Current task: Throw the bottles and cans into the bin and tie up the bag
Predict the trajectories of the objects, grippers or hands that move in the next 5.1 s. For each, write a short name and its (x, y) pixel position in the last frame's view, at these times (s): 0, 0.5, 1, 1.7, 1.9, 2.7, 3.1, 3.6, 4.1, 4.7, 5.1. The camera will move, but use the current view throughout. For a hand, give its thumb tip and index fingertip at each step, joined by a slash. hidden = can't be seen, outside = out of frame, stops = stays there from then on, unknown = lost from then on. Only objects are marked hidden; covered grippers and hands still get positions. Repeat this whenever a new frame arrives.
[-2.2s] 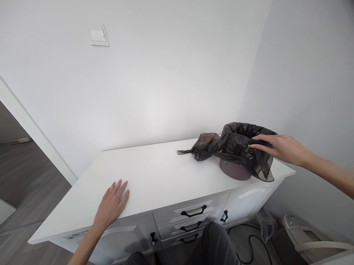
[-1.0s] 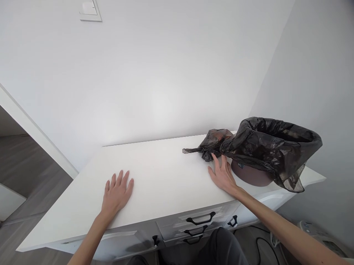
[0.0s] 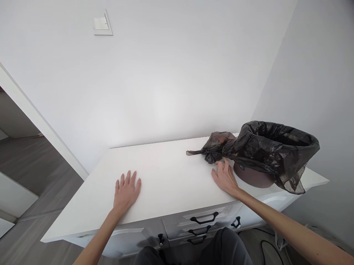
loose black plastic bag: (217, 146) (217, 146) (217, 146) (218, 145) (217, 145) (215, 149) (209, 164) (206, 168) (209, 168) (210, 174) (214, 177)
left hand: (139, 181)/(135, 173) (139, 181)/(135, 173) (138, 181)/(135, 173) (139, 181)/(136, 173) (139, 180)/(135, 173) (143, 190)/(136, 181) (146, 193)/(140, 183) (189, 194)/(193, 181) (193, 182)/(189, 168) (180, 183)/(185, 182) (193, 191)/(195, 189)
right hand: (214, 170)/(216, 165) (214, 170)/(215, 165) (216, 171)/(212, 158) (213, 168)/(209, 160) (213, 169)/(208, 160) (212, 175)/(205, 163) (206, 200)/(194, 184) (201, 196)/(195, 185) (210, 194)/(211, 192) (241, 178)/(242, 185) (240, 188)/(238, 182)

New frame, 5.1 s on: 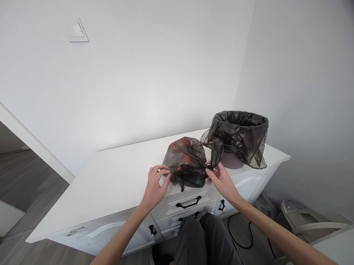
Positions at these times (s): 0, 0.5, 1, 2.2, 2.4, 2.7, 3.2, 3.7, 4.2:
loose black plastic bag: (186, 162) (188, 163) (185, 167) (179, 160) (178, 162) (175, 164) (171, 167) stops
clear bottle with teal cap: hidden hidden hidden (175, 176) (166, 176) (145, 173) (92, 155) (95, 162) (93, 163)
left hand: (170, 177)/(172, 176) (177, 184)/(180, 171) (175, 204)/(177, 201) (177, 176)/(174, 173) (169, 178)/(166, 173) (115, 177)/(118, 174) (90, 144)/(75, 154) (93, 147)/(80, 155) unknown
right hand: (206, 168)/(207, 165) (211, 190)/(208, 176) (203, 185)/(195, 178) (191, 168)/(189, 170) (190, 168)/(189, 170) (190, 172)/(188, 173) stops

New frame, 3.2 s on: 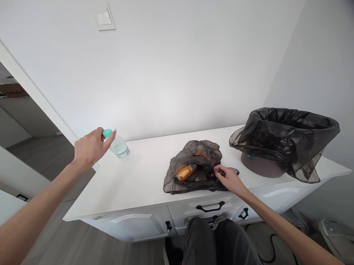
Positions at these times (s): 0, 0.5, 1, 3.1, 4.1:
loose black plastic bag: (195, 165) (196, 164) (197, 164) (193, 168) (204, 160)
clear bottle with teal cap: (117, 145) (119, 153) stops
orange soda can: (186, 172) (186, 172) (186, 172) (110, 174) (107, 167)

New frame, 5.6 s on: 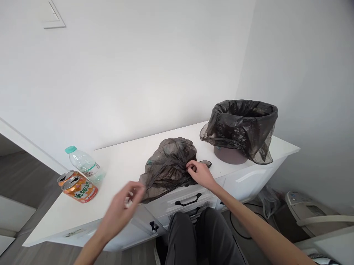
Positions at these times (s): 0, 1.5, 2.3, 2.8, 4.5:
loose black plastic bag: (170, 165) (164, 170) (166, 179) (167, 181) (130, 203)
clear bottle with teal cap: hidden (140, 177) (68, 169) (90, 172) (82, 171)
left hand: (135, 191)/(139, 186) (138, 177)/(130, 176) (18, 173)/(27, 157) (79, 160)/(82, 154) (66, 201)/(83, 198)
right hand: (190, 169)/(187, 169) (189, 169)/(186, 170) (192, 167)/(190, 167) (192, 166)/(189, 166) (177, 167)/(176, 161)

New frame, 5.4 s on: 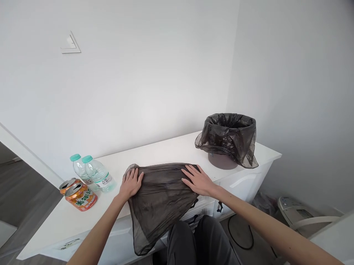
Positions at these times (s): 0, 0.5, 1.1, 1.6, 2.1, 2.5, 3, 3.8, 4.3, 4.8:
loose black plastic bag: (159, 195) (163, 190) (160, 190) (158, 182) (164, 178) (157, 189) (152, 194) (152, 190) (146, 189) (143, 194)
left hand: (146, 174)/(145, 166) (150, 172)/(147, 166) (140, 223)/(154, 202) (131, 168)/(129, 157) (155, 175)/(156, 167) (165, 188)/(170, 178) (156, 214)/(161, 210) (144, 196)/(148, 204) (155, 204)/(157, 188) (142, 203)/(146, 190)
right hand: (182, 180)/(181, 170) (182, 178)/(182, 168) (184, 184)/(183, 168) (195, 175)/(192, 171) (193, 173)/(193, 173) (181, 191)/(178, 179) (157, 174)/(155, 171) (170, 186)/(167, 175) (158, 189)/(152, 180) (159, 191)/(158, 178)

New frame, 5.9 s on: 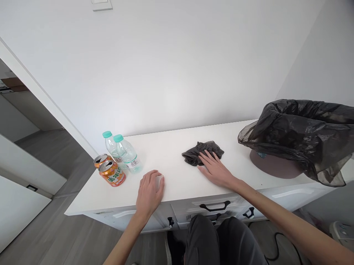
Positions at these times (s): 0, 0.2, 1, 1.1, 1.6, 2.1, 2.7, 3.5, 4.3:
loose black plastic bag: (202, 153) (203, 156) (219, 139) (224, 137) (231, 136) (241, 137) stops
small bin with black liner: (296, 138) (296, 138) (296, 138) (296, 138) (296, 138) (296, 138) (296, 138) (214, 146) (190, 141)
left hand: (163, 180)/(162, 176) (163, 180)/(162, 176) (163, 179)/(163, 175) (163, 179)/(163, 175) (163, 179)/(163, 175) (166, 181)/(165, 169) (168, 176)/(166, 164) (166, 177)/(166, 166) (168, 176)/(169, 167)
right hand: (198, 166)/(198, 156) (203, 178)/(199, 163) (204, 153)/(206, 146) (210, 149)/(213, 143) (223, 145)/(227, 139) (219, 160)/(221, 151) (272, 150)/(262, 127) (229, 143)/(229, 142) (227, 157)/(226, 157)

